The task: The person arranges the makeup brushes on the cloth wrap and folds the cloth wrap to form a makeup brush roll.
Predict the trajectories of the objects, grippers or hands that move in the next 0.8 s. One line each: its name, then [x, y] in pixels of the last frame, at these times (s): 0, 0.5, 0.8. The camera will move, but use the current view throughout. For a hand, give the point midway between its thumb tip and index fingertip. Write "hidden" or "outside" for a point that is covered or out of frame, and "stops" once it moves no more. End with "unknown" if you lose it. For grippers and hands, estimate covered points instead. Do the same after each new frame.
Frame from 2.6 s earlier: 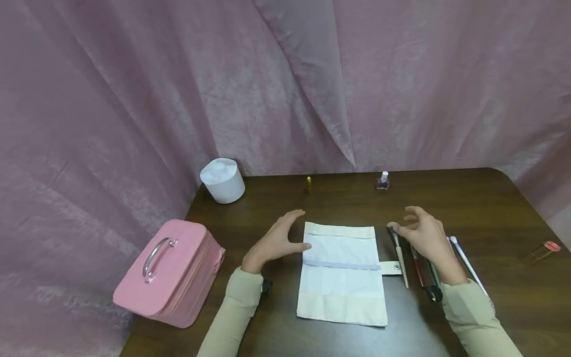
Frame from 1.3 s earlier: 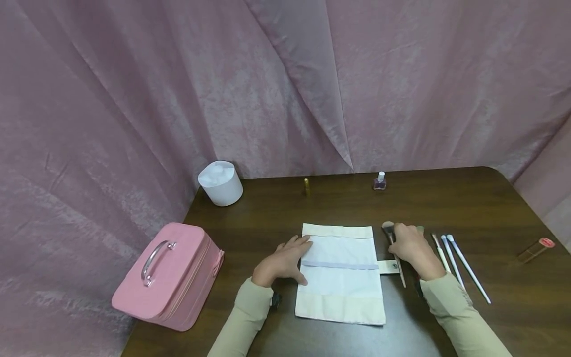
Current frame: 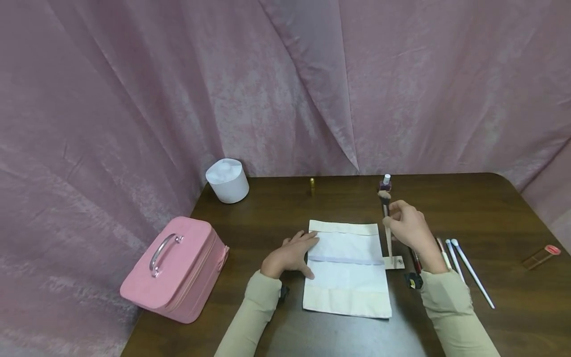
beige-handled makeup brush with black ferrule: [388, 228] [367, 221] [356, 219]
right hand: [383, 213] [364, 207] [354, 206]

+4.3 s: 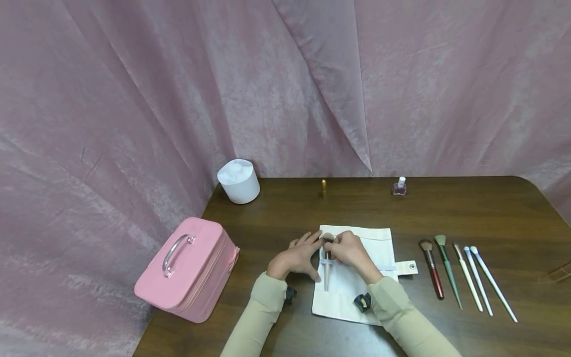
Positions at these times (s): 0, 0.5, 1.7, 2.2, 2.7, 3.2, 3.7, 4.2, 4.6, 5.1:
red-handled makeup brush: [433, 269] [433, 269] [433, 269] [433, 269] [433, 269] [433, 269] [433, 269] [433, 269] [434, 271] [423, 261]
right hand: [328, 250] [329, 256] [331, 245] [349, 223] [372, 209] [400, 221] [419, 238] [427, 247] [426, 249] [416, 244]

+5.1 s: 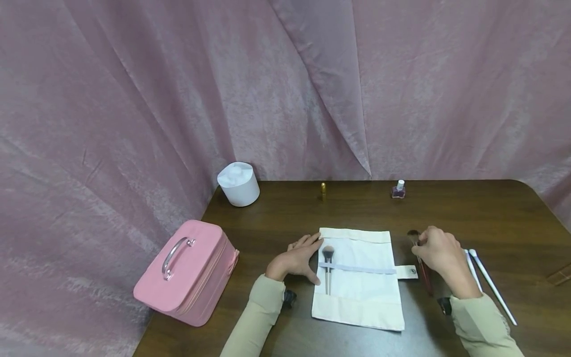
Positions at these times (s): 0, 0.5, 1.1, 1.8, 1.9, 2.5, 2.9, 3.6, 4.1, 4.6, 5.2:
red-handled makeup brush: [421, 263] [410, 248] [391, 234] [366, 233] [365, 233] [357, 238] [353, 243] [347, 252] [345, 259] [344, 265] [342, 274]
right hand: [415, 246] [405, 230] [389, 218] [366, 223] [366, 223] [358, 229] [353, 233] [345, 241] [343, 244] [342, 251] [343, 261]

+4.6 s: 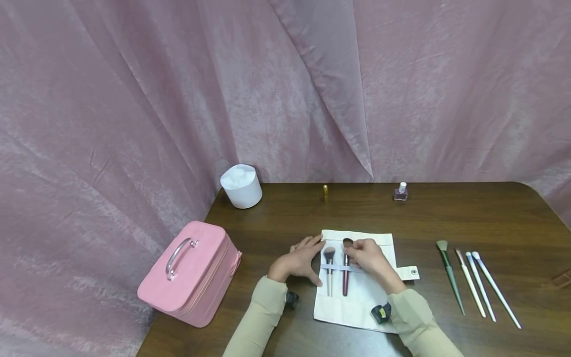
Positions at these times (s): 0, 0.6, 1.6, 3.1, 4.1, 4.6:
green makeup brush: [451, 276] [451, 276] [451, 276] [452, 275] [435, 252] [432, 236]
right hand: [345, 253] [345, 262] [364, 247] [445, 257] [430, 234] [432, 219]

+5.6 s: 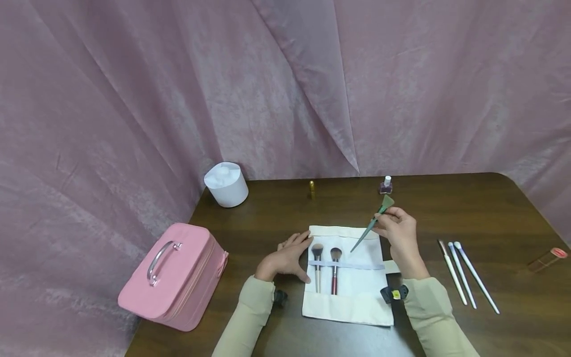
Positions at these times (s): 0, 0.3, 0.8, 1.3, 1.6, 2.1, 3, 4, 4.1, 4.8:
green makeup brush: [372, 224] [365, 229] [359, 232] [355, 240] [350, 247] [349, 251] [347, 266] [347, 273] stops
right hand: [375, 214] [367, 218] [361, 220] [355, 226] [349, 231] [347, 233] [346, 249] [350, 256] [351, 253] [376, 231]

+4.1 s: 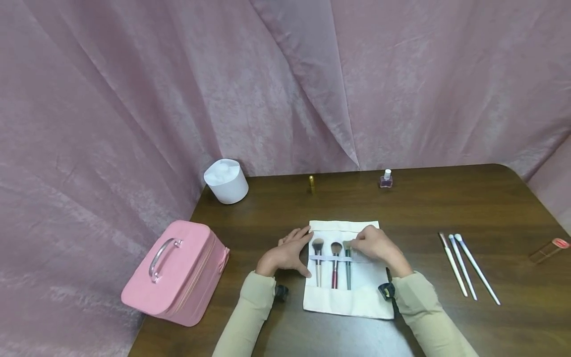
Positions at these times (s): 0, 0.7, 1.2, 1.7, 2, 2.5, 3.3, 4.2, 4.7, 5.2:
thin cream makeup brush: [453, 264] [453, 264] [453, 264] [453, 264] [453, 264] [454, 266] [426, 251] [388, 218] [369, 228] [365, 233]
right hand: [351, 248] [376, 226] [401, 225] [432, 234] [443, 241] [444, 247] [415, 232] [391, 203] [371, 216] [365, 218]

